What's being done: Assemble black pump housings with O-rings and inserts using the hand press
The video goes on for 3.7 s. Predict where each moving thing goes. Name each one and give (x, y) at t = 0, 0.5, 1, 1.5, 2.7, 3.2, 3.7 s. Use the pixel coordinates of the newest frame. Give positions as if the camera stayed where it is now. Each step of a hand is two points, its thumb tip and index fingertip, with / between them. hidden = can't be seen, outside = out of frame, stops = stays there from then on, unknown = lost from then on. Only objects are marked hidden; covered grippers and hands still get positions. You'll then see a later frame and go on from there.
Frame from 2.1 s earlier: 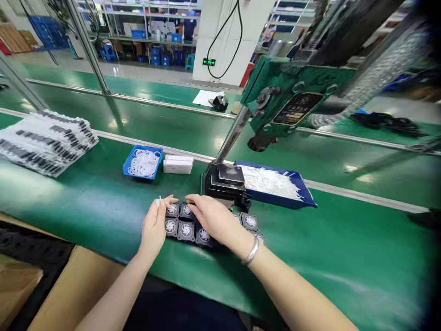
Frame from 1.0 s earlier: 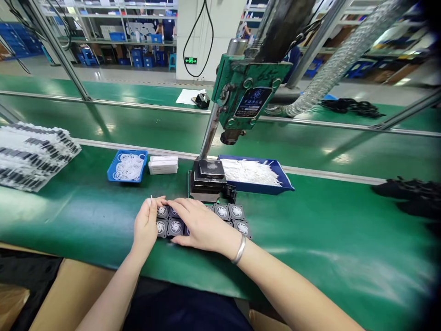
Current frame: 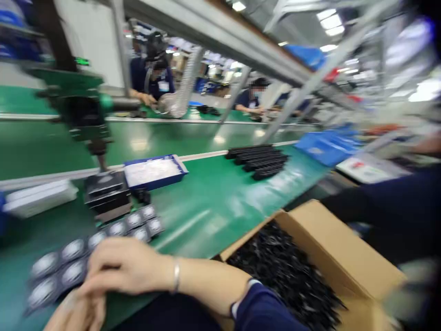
small white pins: (49, 294) (68, 310) (43, 319) hidden (32, 329) hidden hidden
right hand: (81, 282)/(93, 276) (59, 270)/(58, 277) (47, 273)/(57, 254) (31, 326)/(46, 324) outside/(21, 273) (22, 279)/(26, 286) (23, 284)/(31, 288)

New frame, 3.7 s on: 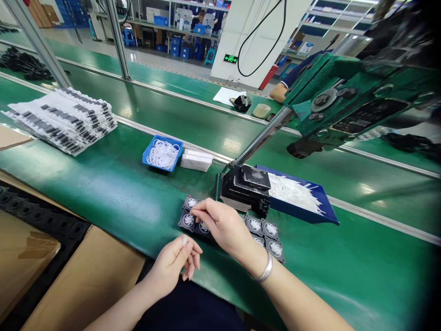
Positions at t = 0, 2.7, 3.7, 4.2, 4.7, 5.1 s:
black pump housing with white impeller: (275, 248) (275, 248) (239, 237) (244, 250) (248, 262) (250, 269)
black pump cover with nozzle: hidden (289, 209) (274, 211) (277, 221) (281, 233) (284, 243)
left hand: (195, 241)/(198, 255) (244, 274)/(233, 200) (239, 258)/(252, 226) unknown
right hand: (195, 209)/(195, 215) (262, 262)/(284, 220) (270, 216)/(276, 204) unknown

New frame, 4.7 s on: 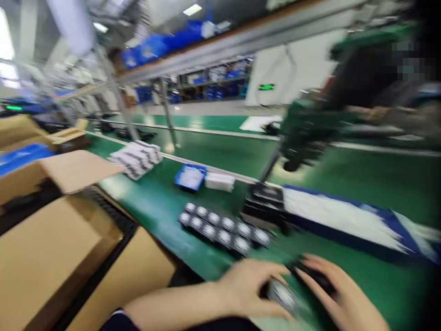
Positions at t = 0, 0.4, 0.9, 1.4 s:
black pump cover with nozzle: (306, 253) (308, 264) (294, 288) (295, 287)
left hand: (293, 327)/(293, 282) (290, 312)/(284, 270) (288, 307)/(284, 269) (290, 310)/(283, 266)

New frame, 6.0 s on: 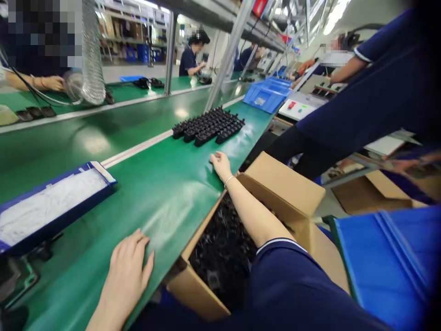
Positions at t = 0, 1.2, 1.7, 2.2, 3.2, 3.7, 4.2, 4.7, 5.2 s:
handful of black pump covers: hidden hidden hidden hidden (222, 244) (244, 227) (66, 277) (37, 271) (37, 271)
right hand: (211, 156)/(215, 153) (208, 249)/(208, 223) unknown

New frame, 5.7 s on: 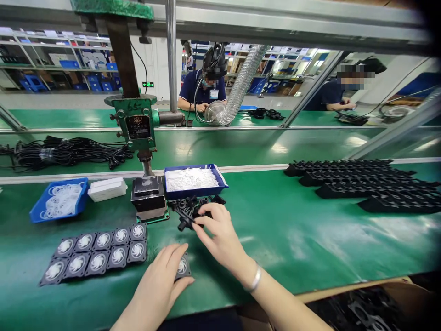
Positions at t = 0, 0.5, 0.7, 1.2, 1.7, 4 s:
black pump housing with white impeller: (182, 267) (182, 268) (182, 267) (182, 266) (177, 262) (183, 294)
black pump cover with nozzle: (185, 221) (201, 262) (201, 261) (201, 256) (183, 264) (187, 281)
left hand: (186, 275)/(188, 247) (186, 278)/(180, 250) (186, 279)/(180, 250) (185, 281)/(177, 250) (183, 277)/(177, 248) (204, 309)/(196, 272)
right hand: (196, 224)/(194, 226) (212, 266)/(211, 254) (203, 269)/(199, 251) (198, 261)/(202, 256) (179, 269)/(181, 261) (193, 264)/(190, 257)

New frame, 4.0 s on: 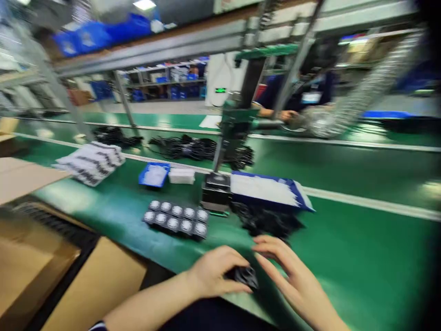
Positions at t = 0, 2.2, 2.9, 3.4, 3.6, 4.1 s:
black pump housing with white impeller: (244, 279) (222, 170) outside hidden hidden hidden
black pump cover with nozzle: (246, 273) (223, 164) outside hidden hidden hidden
left hand: (263, 307)/(259, 271) (226, 171)/(218, 162) (295, 284)/(302, 264) unknown

